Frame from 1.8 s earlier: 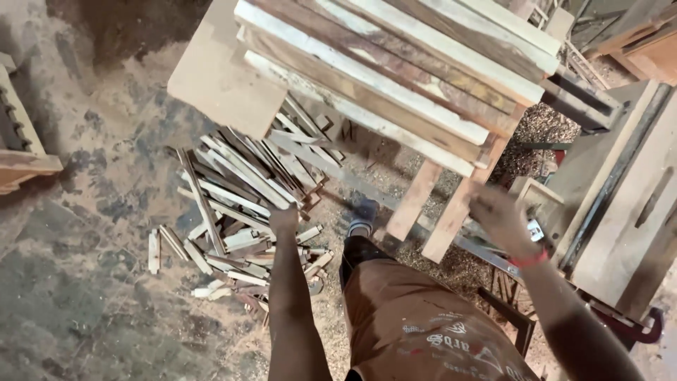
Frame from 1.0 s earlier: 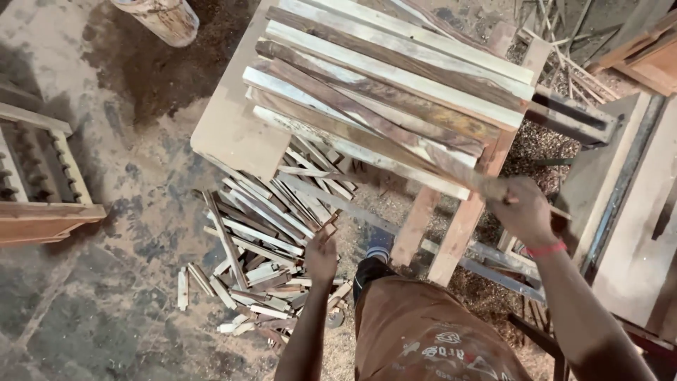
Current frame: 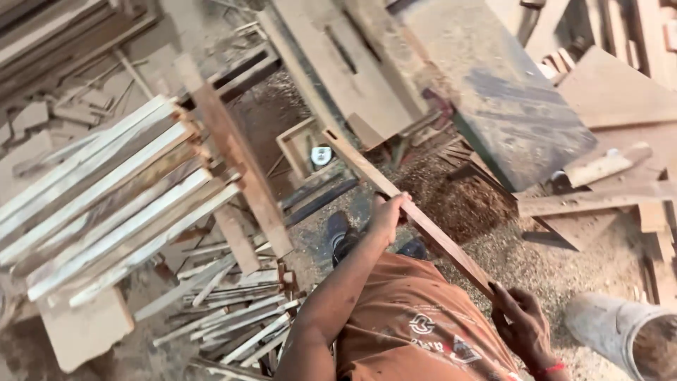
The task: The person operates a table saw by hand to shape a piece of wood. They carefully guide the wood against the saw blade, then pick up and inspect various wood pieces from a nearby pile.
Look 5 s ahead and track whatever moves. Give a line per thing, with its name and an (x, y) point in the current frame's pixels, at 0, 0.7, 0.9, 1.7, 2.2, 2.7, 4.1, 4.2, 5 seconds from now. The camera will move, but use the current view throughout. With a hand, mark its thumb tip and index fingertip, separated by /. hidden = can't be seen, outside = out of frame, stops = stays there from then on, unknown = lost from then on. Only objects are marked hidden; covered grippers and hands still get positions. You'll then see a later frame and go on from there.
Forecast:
long brown wooden slat: (415, 216) (517, 215) (519, 195) (507, 152) (502, 138) (504, 148) (521, 170) (526, 158) (508, 111)
left hand: (405, 193)/(402, 193) (522, 181)/(492, 158) (519, 160)/(494, 138) (501, 121)/(482, 107) (491, 114)/(477, 97) (501, 121)/(480, 106) (522, 132)/(500, 115) (523, 119)/(501, 103) (503, 80)/(485, 72)
right hand: (495, 306)/(495, 285) (536, 323)/(517, 323) (541, 299)/(522, 302) (538, 246)/(522, 258) (534, 234)/(518, 247) (535, 246)/(522, 258) (541, 270)/(524, 276) (549, 257)/(532, 264) (542, 211)/(529, 223)

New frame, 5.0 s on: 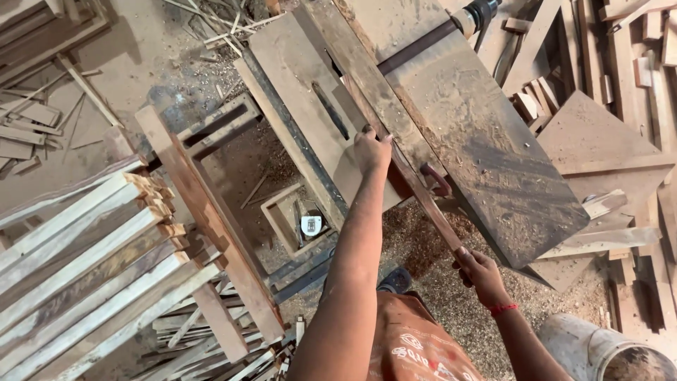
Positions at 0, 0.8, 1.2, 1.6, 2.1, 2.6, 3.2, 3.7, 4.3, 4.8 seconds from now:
long brown wooden slat: (403, 166) (387, 153) (390, 157) (387, 151) (384, 146) (366, 122) (359, 118) (360, 115) stops
left hand: (391, 137)/(374, 131) (370, 120)/(356, 115) (359, 113)/(346, 117) (357, 110)/(344, 113) (359, 109)/(345, 109) (360, 105)/(345, 101) (356, 100)/(342, 97) (354, 96)/(343, 95) (349, 93)/(342, 95) (348, 96)/(345, 102)
right hand: (462, 251)/(455, 262) (448, 237)/(443, 249) (442, 229)/(440, 237) (435, 223)/(473, 217) (437, 217)/(472, 218) (428, 208)/(422, 188) (412, 201)/(406, 182) (405, 191)/(402, 168) (405, 182)/(400, 162) (407, 176)/(399, 156)

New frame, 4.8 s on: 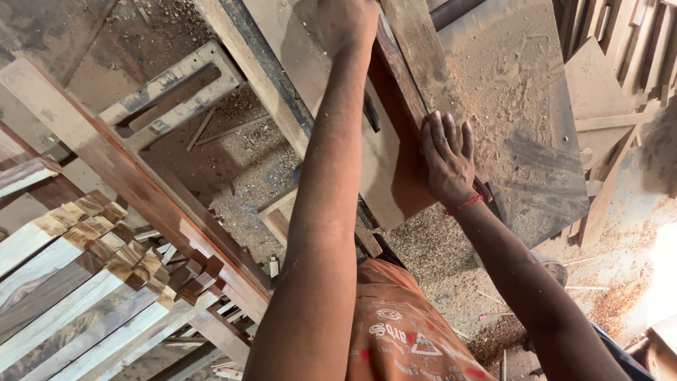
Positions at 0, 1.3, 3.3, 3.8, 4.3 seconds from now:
long brown wooden slat: (384, 37) (377, 15) (384, 7) (398, 8) (402, 9)
left hand: outside/(352, 3) outside outside (287, 184)/(270, 170) (302, 257)/(286, 248)
right hand: (431, 147)/(427, 122) (421, 123)/(421, 93) (422, 93)/(415, 56) (416, 66)/(412, 27) (420, 52)/(410, 14)

